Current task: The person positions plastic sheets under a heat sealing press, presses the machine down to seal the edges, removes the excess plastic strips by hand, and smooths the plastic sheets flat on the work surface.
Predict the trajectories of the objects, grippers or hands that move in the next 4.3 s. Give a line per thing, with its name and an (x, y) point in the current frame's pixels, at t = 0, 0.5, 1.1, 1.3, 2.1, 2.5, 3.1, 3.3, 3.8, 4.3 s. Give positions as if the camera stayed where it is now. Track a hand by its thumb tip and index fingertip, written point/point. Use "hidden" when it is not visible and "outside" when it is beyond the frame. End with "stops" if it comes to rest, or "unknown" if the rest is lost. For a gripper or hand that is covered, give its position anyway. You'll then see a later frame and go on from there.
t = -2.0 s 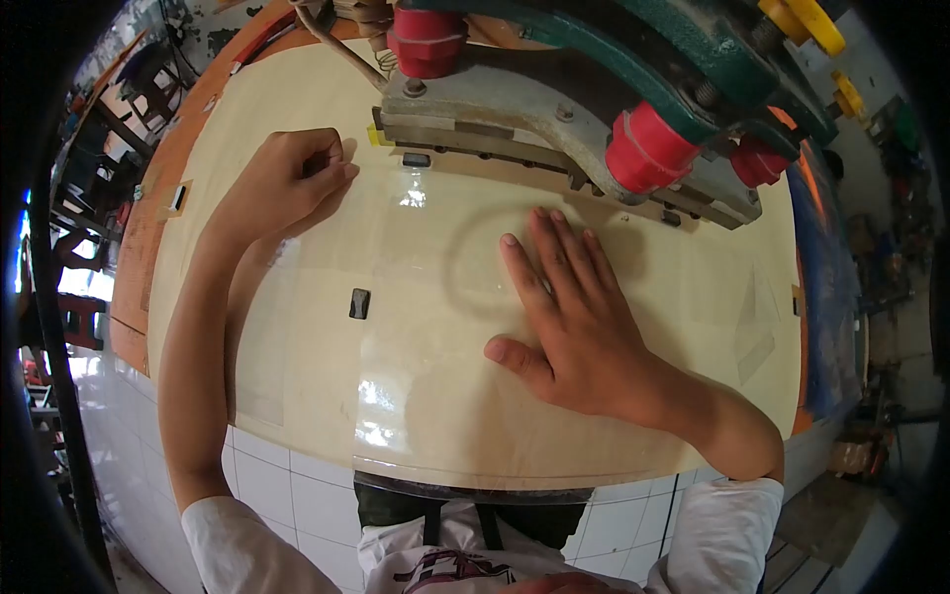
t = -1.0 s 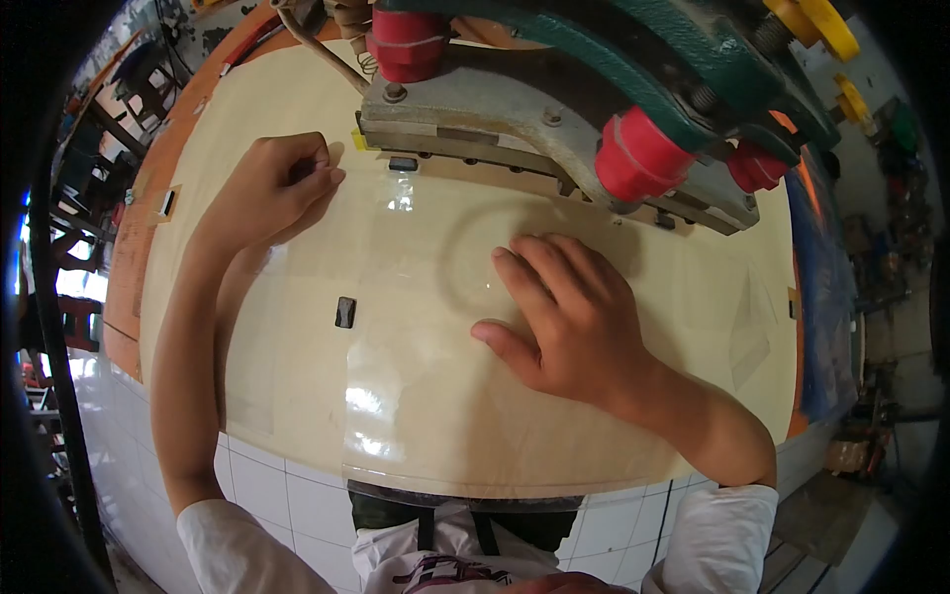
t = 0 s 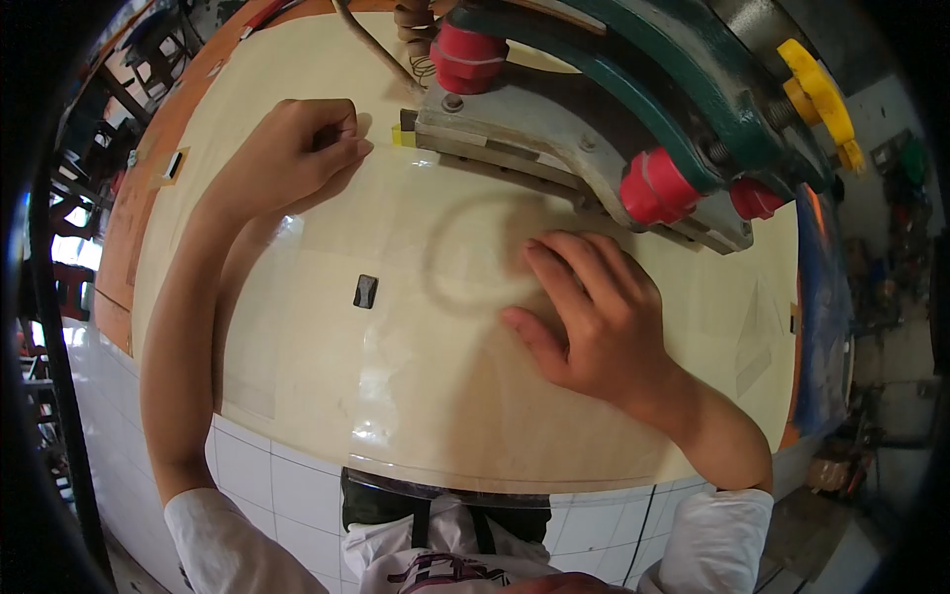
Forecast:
right hand: (518, 314)/(539, 254) (519, 307)/(545, 226) (517, 305)/(547, 223) (517, 305)/(547, 223) (520, 307)/(549, 223) (519, 308)/(545, 223) (520, 305)/(546, 224) (526, 301)/(544, 220) (522, 305)/(552, 224) (524, 307)/(554, 224)

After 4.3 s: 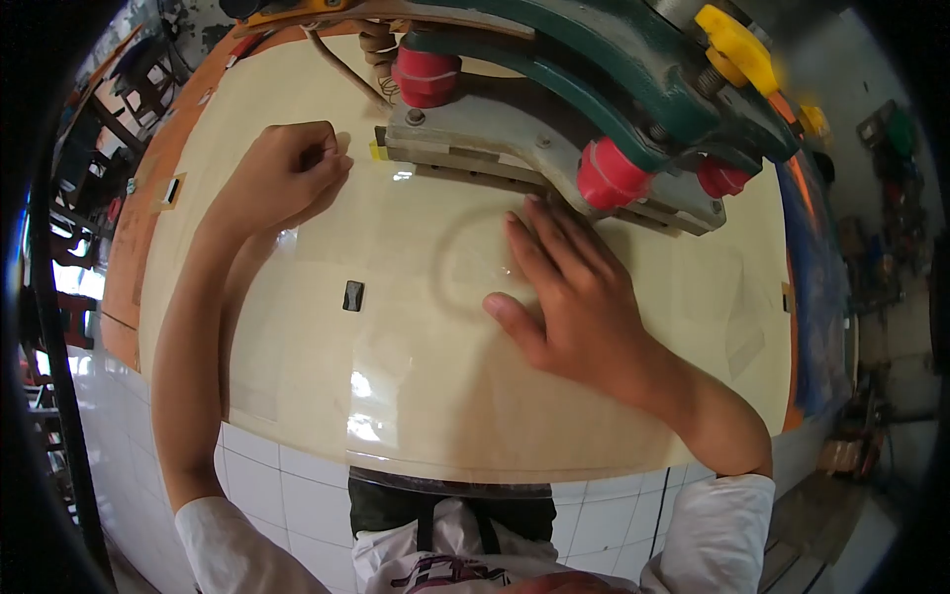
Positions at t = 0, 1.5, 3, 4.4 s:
clear plastic sleeve: (485, 330) (485, 330) (485, 330) (523, 342)
left hand: (340, 160)/(316, 168) (359, 170)/(315, 171) (347, 176)/(313, 178) (171, 107)/(179, 115)
right hand: (498, 300)/(520, 221) (588, 314)/(625, 243) (632, 296)/(641, 278) (861, 292)/(835, 317)

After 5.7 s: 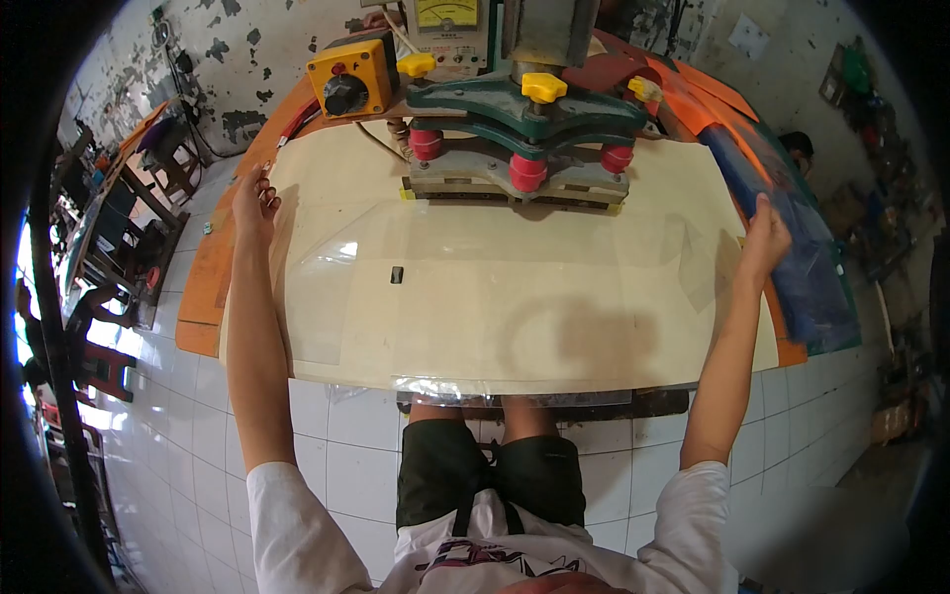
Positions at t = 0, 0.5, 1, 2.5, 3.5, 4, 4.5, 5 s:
clear plastic sleeve: (502, 297) (500, 297) (495, 298) (473, 374) (529, 466) (545, 404) (517, 282) (486, 246)
left hand: (257, 165)/(262, 173) (258, 164)/(264, 170) (265, 160)/(271, 168) (470, 312)/(457, 285) (496, 486)/(508, 451) (494, 351)/(486, 342) (514, 138)/(496, 130) (460, 161)/(438, 158)
right hand: (764, 193)/(751, 223) (716, 189)/(712, 211) (671, 203)/(667, 200) (539, 488)/(532, 487) (595, 451)/(600, 433) (675, 356)/(680, 353) (598, 183)/(594, 165) (584, 177)/(584, 177)

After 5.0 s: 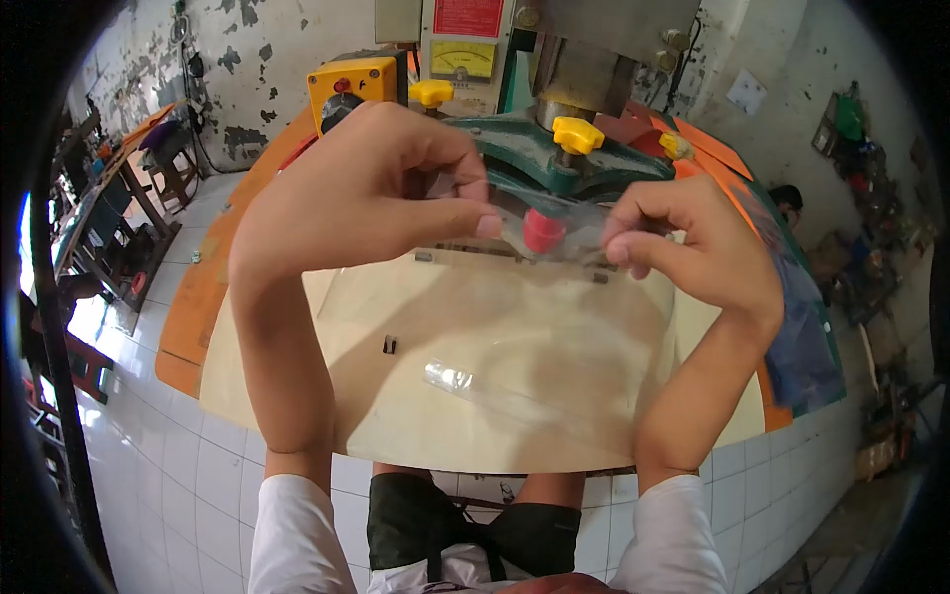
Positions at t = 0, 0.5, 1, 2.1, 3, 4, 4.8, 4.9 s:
clear plastic sleeve: (505, 327) (504, 330) (501, 329) (499, 342) (500, 342) (496, 371) stops
left hand: (485, 225)/(456, 219) (460, 224)/(437, 220) (481, 228)/(466, 211) (527, 238)/(505, 232) (526, 249)/(514, 234) (542, 311)/(524, 286) (540, 276)/(525, 270) (541, 271)/(522, 267)
right hand: (618, 252)/(617, 252) (595, 263)/(598, 262) (599, 259)/(602, 263) (562, 208)/(562, 225) (536, 188)/(544, 224) (604, 268)/(576, 266) (546, 250)/(550, 255) (541, 247)/(547, 252)

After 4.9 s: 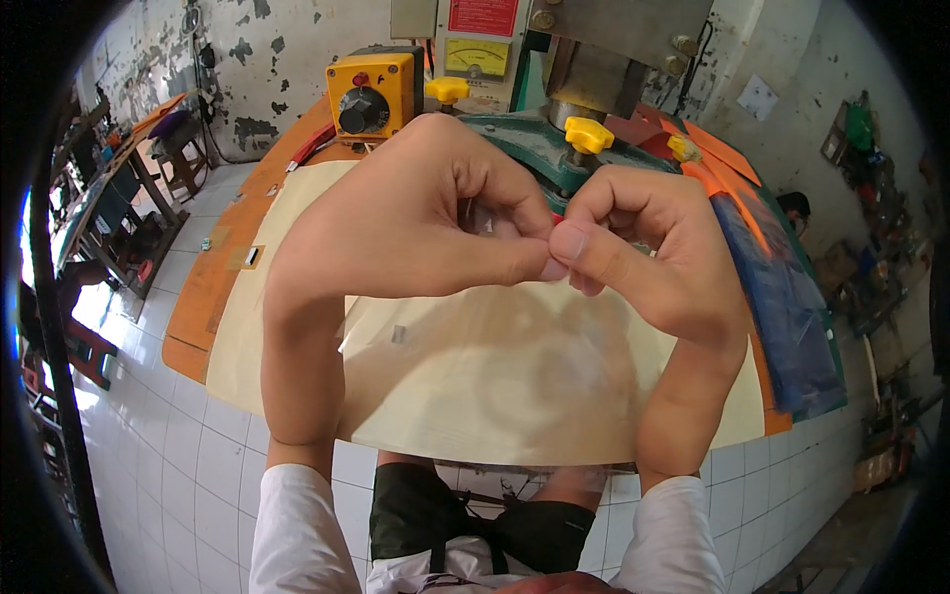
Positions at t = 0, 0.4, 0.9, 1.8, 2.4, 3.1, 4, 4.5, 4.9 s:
clear plastic sleeve: (505, 353) (506, 335) (506, 312) (506, 295) (505, 288) (521, 271) (517, 271) (529, 277) (543, 285)
left hand: (552, 264)/(533, 261) (523, 238)/(505, 230) (486, 195)/(468, 195) (392, 141)/(381, 148) (350, 103)/(340, 119) (321, 81)/(318, 100) (321, 81)/(317, 99) (333, 79)/(326, 98) (333, 82)/(326, 102)
right hand: (552, 241)/(557, 247) (602, 241)/(606, 249) (647, 260)/(655, 263) (667, 268)/(664, 267) (653, 283)/(645, 262) (703, 269)/(697, 218) (685, 260)/(673, 207) (689, 272)/(676, 224) (697, 280)/(686, 229)

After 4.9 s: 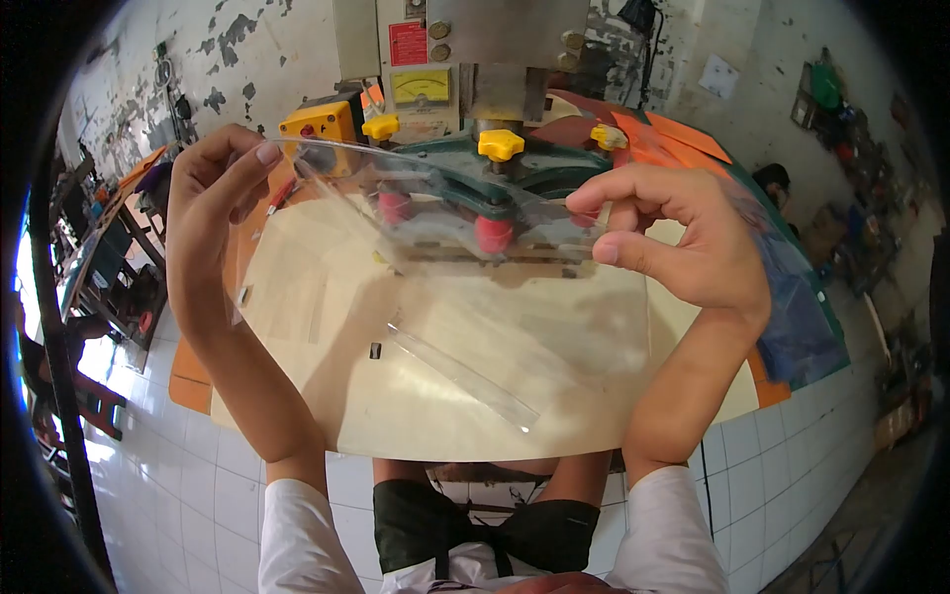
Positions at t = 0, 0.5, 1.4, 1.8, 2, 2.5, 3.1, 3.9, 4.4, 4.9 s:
clear plastic sleeve: (445, 282) (449, 290) (435, 333) (425, 365) (439, 362) (447, 362) (444, 377) (446, 388) stops
left hand: (269, 147)/(269, 162) (265, 148)/(260, 165) (412, 354)/(470, 323) (457, 396)/(456, 379) (476, 394)/(466, 381) (485, 398)/(469, 314) (485, 439)/(462, 335) (468, 476)/(453, 379) (471, 463)/(440, 378) (482, 471)/(444, 374)
right hand: (602, 256)/(580, 210) (604, 259)/(583, 227) (532, 299)/(519, 276) (551, 338)/(529, 291) (564, 336)/(538, 280) (574, 335)/(540, 280) (554, 368)/(532, 303) (563, 368)/(536, 308) (567, 348)/(540, 307) (561, 336)/(546, 304)

